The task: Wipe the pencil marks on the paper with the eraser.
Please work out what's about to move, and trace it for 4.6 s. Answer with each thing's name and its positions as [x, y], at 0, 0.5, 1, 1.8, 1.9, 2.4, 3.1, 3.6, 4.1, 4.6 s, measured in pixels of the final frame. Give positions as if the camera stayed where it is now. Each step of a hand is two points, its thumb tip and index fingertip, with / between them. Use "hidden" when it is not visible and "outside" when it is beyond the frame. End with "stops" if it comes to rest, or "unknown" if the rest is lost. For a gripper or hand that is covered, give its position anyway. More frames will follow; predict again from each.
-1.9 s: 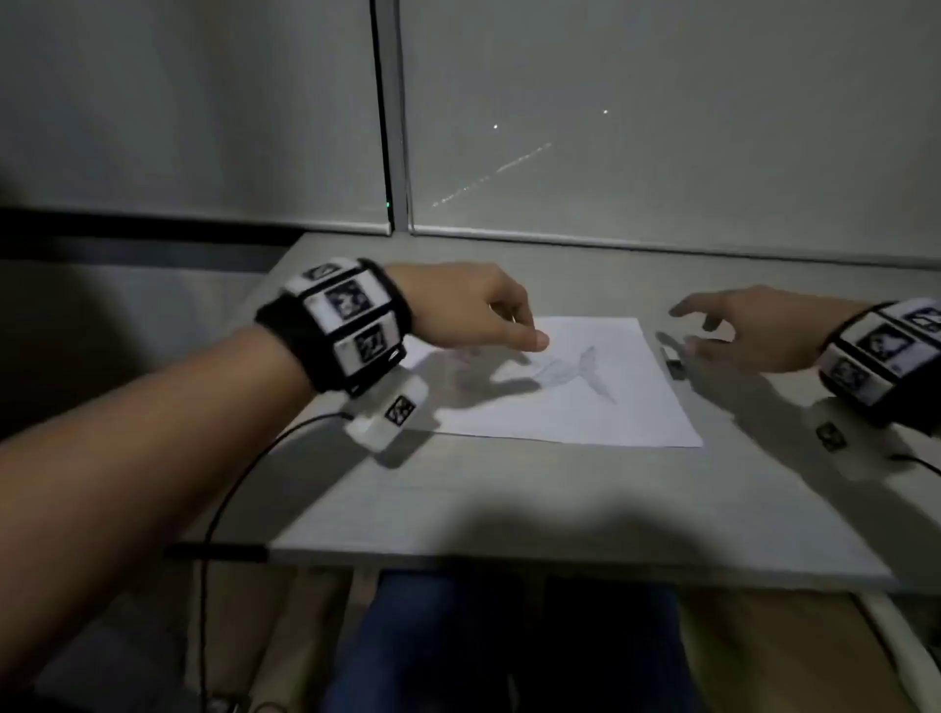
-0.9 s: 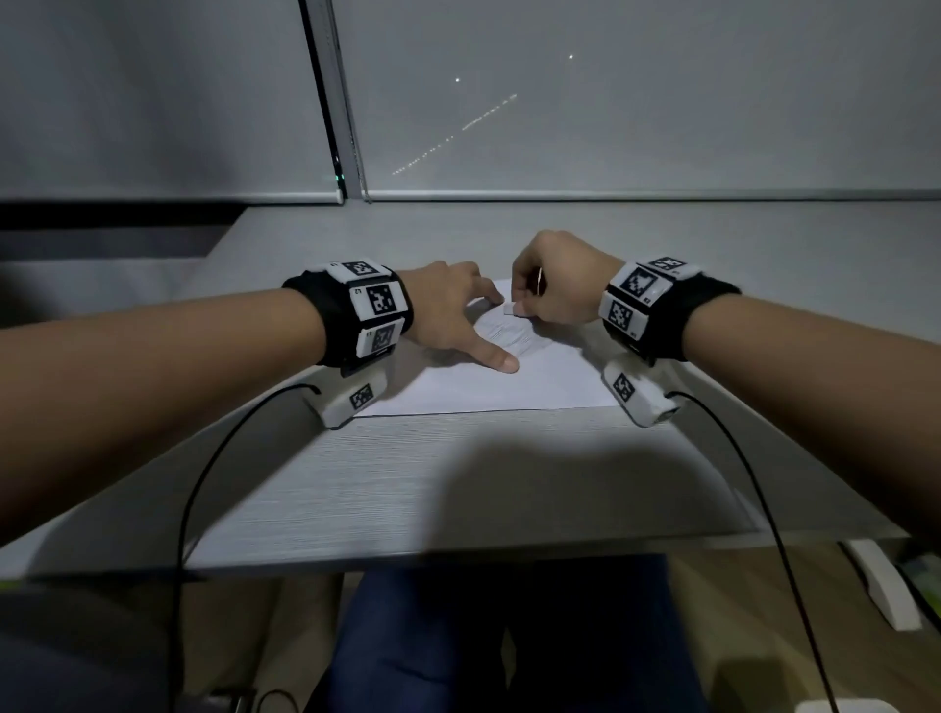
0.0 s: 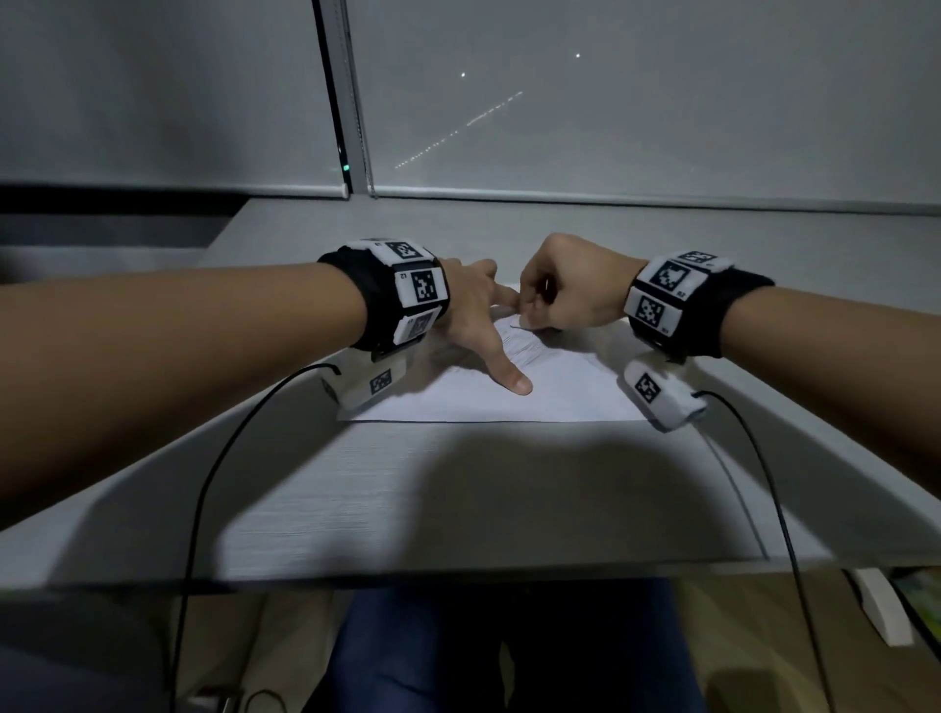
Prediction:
white paper with pencil drawing: [515, 353] [515, 350] [514, 349] [491, 358] [488, 355] stops
small white eraser: [522, 322] [534, 312] [537, 313] [532, 306] [537, 308] [542, 326] [551, 312] [545, 315] [549, 328] [558, 315]
left hand: [535, 390]/[530, 310] [537, 388]/[533, 298] [539, 389]/[530, 297] [548, 364]/[514, 287] [552, 372]/[525, 302] [556, 386]/[544, 315] [560, 390]/[546, 303] [557, 389]/[552, 299] [560, 392]/[552, 297] [563, 381]/[536, 288]
right hand: [526, 316]/[535, 320] [542, 312]/[551, 315] [541, 312]/[555, 317] [541, 304]/[546, 305] [546, 305]/[550, 308] [550, 321]/[558, 327] [557, 308]/[562, 316] [554, 315]/[566, 319] [559, 327]/[567, 328] [561, 316]/[571, 317]

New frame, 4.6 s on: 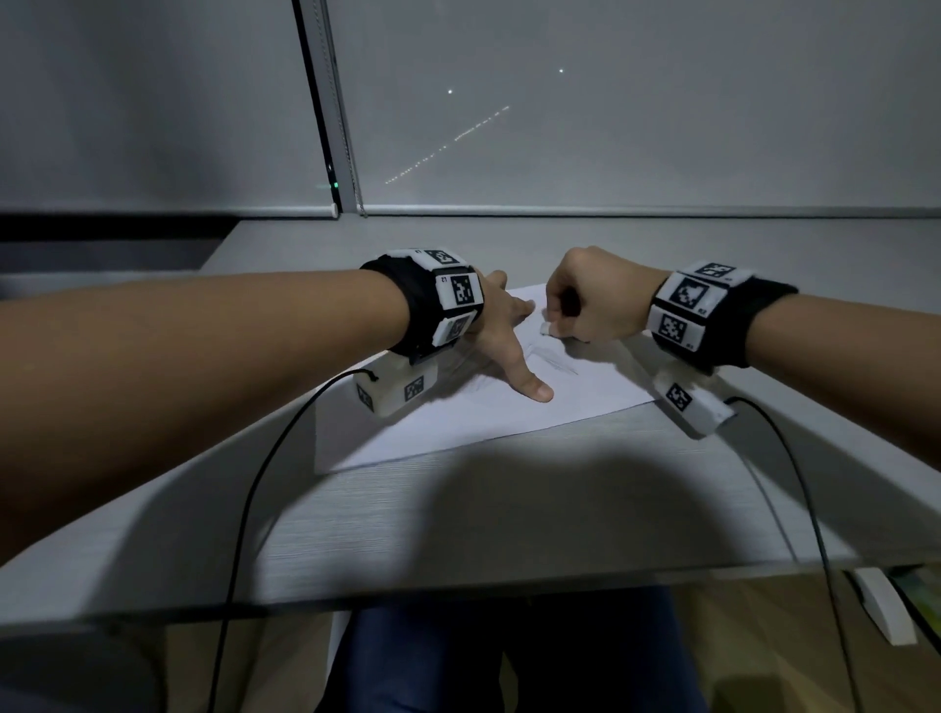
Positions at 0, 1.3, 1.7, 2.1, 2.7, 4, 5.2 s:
white paper with pencil drawing: [482, 365] [513, 389] [513, 388] [512, 389] [514, 389] [507, 380] [507, 379]
small white eraser: [547, 328] [509, 331] [502, 337] [491, 346] [522, 319] [514, 340] [512, 357]
left hand: [554, 393]/[525, 302] [525, 412]/[516, 313] [531, 415]/[515, 317] [528, 412]/[506, 324] [534, 414]/[519, 301] [535, 387]/[530, 312] [536, 392]/[516, 338]
right hand: [550, 328]/[560, 330] [517, 332]/[525, 332] [508, 338]/[518, 340] [500, 341]/[506, 345] [528, 321]/[535, 323] [527, 339]/[531, 339] [522, 349]/[523, 352]

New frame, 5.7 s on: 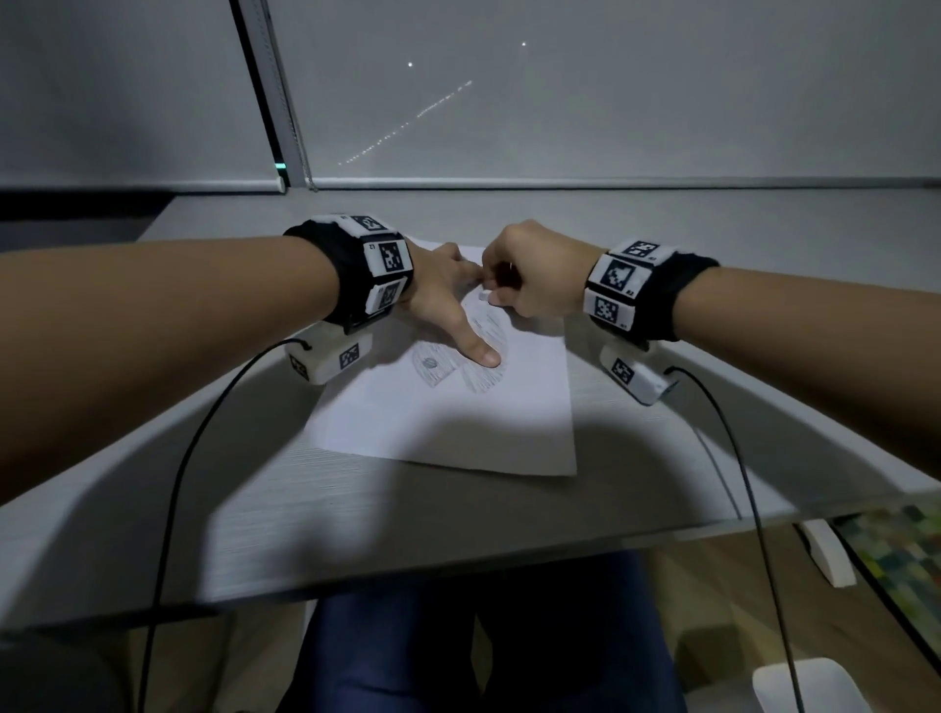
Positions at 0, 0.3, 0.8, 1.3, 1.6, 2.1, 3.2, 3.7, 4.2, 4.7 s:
white paper with pencil drawing: [462, 345] [460, 346] [461, 347] [461, 346] [460, 347] [460, 347] [446, 321] stops
small white eraser: [487, 297] [486, 304] [483, 305] [474, 301] [474, 322] [476, 310] [477, 291] [473, 289] [477, 308] [479, 336]
left hand: [496, 358]/[485, 279] [498, 364]/[486, 286] [508, 370]/[492, 290] [499, 363]/[482, 292] [499, 366]/[489, 300] [496, 364]/[482, 295] [491, 375]/[459, 287] [494, 377]/[460, 290] [497, 376]/[457, 297] [494, 376]/[452, 297]
right hand: [489, 297]/[500, 295] [500, 299]/[501, 301] [493, 302]/[497, 303] [487, 300]/[491, 305] [488, 316]/[490, 319] [487, 308]/[490, 309] [483, 291]/[492, 292] [483, 289]/[487, 288] [482, 308]/[492, 305] [485, 334]/[498, 327]

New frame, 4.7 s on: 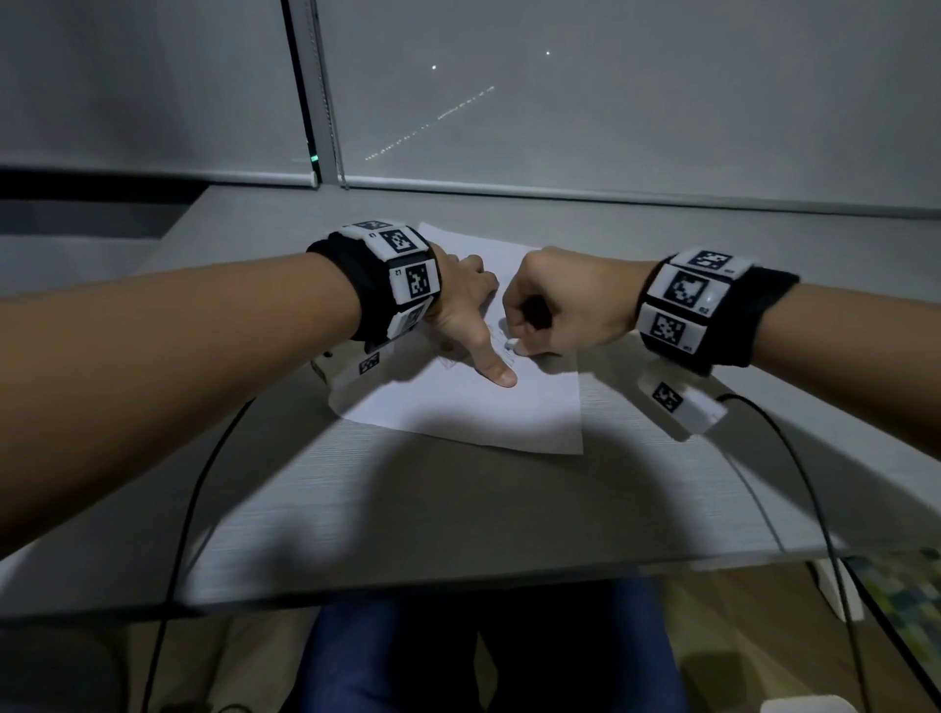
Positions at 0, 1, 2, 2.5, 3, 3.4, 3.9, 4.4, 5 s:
white paper with pencil drawing: [478, 328] [477, 332] [478, 379] stops
small white eraser: [512, 345] [519, 305] [501, 314] [510, 293] [487, 312] [487, 312] [508, 304] [528, 299] [532, 303]
left hand: [525, 387]/[483, 304] [534, 389]/[483, 308] [520, 350]/[501, 288] [520, 346]/[508, 276] [524, 355]/[488, 287] [518, 353]/[489, 291] [516, 351]/[514, 285] [519, 350]/[521, 280] [519, 351]/[521, 280]
right hand: [517, 343]/[532, 338] [535, 306]/[536, 307] [508, 311]/[519, 314] [518, 294]/[528, 299] [500, 304]/[505, 312] [501, 303]/[503, 312] [521, 300]/[529, 308] [534, 295]/[543, 303] [536, 300]/[545, 303]

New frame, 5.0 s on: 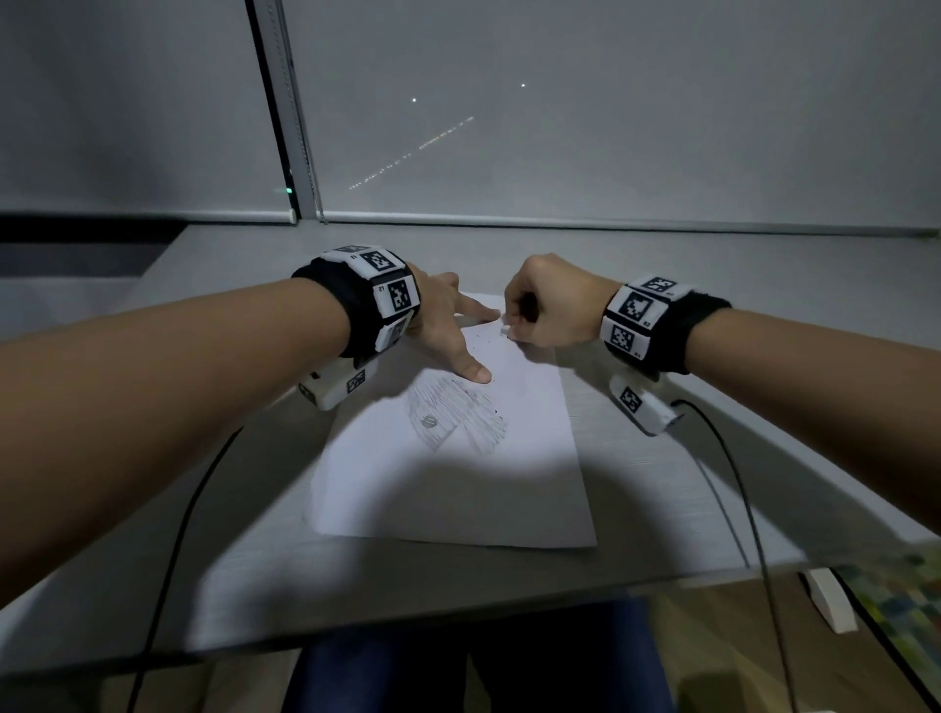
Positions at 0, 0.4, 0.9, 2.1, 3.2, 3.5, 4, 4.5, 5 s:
white paper with pencil drawing: [459, 404] [493, 393] [496, 356] stops
small white eraser: [506, 331] [515, 335] [495, 319] [446, 350] [457, 350] [452, 350] [456, 357] [465, 374] [469, 379]
left hand: [495, 378]/[496, 308] [497, 311]/[488, 279] [454, 431]/[443, 320] [460, 421]/[440, 331] [457, 417]/[445, 307] [456, 417]/[445, 311] [457, 421]/[444, 312] [457, 423]/[434, 324] [456, 424]/[431, 323]
right hand: [510, 327]/[519, 330] [530, 329]/[531, 333] [497, 317]/[511, 315] [460, 346]/[464, 350] [466, 347]/[475, 349] [463, 348]/[466, 351] [464, 353]/[472, 354] [470, 370]/[482, 371] [472, 377]/[485, 375]

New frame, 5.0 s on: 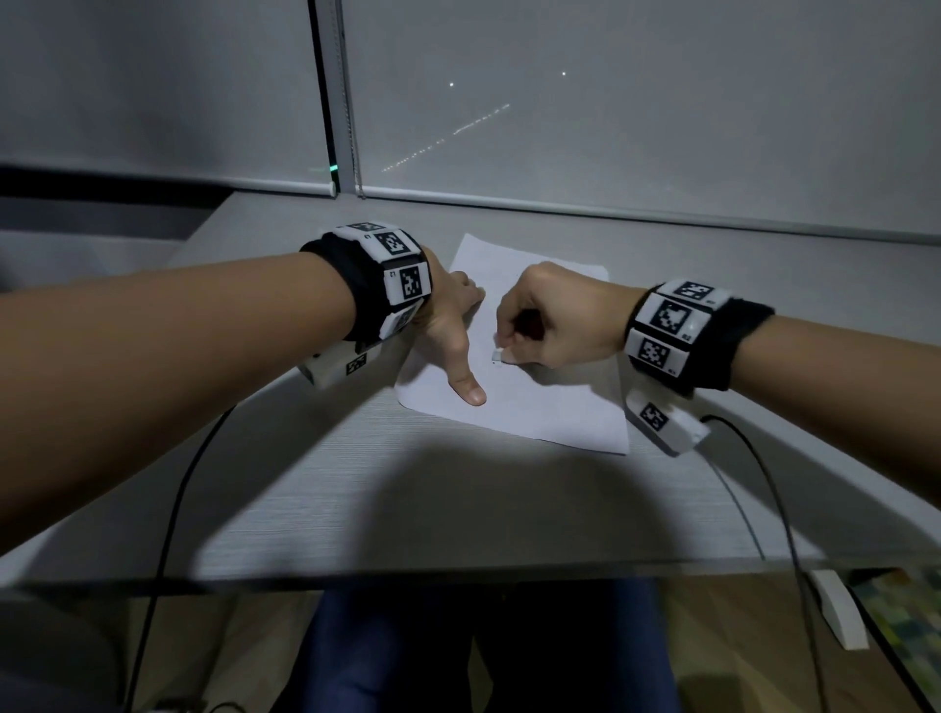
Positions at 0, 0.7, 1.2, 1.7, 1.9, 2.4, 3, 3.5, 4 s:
white paper with pencil drawing: [523, 338] [515, 347] [542, 337] [541, 339] [542, 338] [543, 339] [543, 338] [560, 346] [563, 394]
small white eraser: [498, 356] [512, 317] [485, 312] [478, 332] [493, 317] [490, 335] [508, 322] [543, 271] [569, 331]
left hand: [483, 398]/[462, 300] [485, 334]/[484, 296] [493, 376]/[471, 300] [489, 383]/[480, 303] [491, 386]/[483, 308] [492, 386]/[488, 303] [498, 382]/[496, 289] [454, 370]/[477, 295] [527, 383]/[472, 331]
right hand: [502, 354]/[515, 352] [514, 316]/[532, 321] [492, 309]/[500, 315] [485, 331]/[495, 332] [503, 314]/[509, 321] [502, 331]/[513, 337] [514, 322]/[526, 326] [547, 268]/[553, 272] [573, 326]/[591, 328]

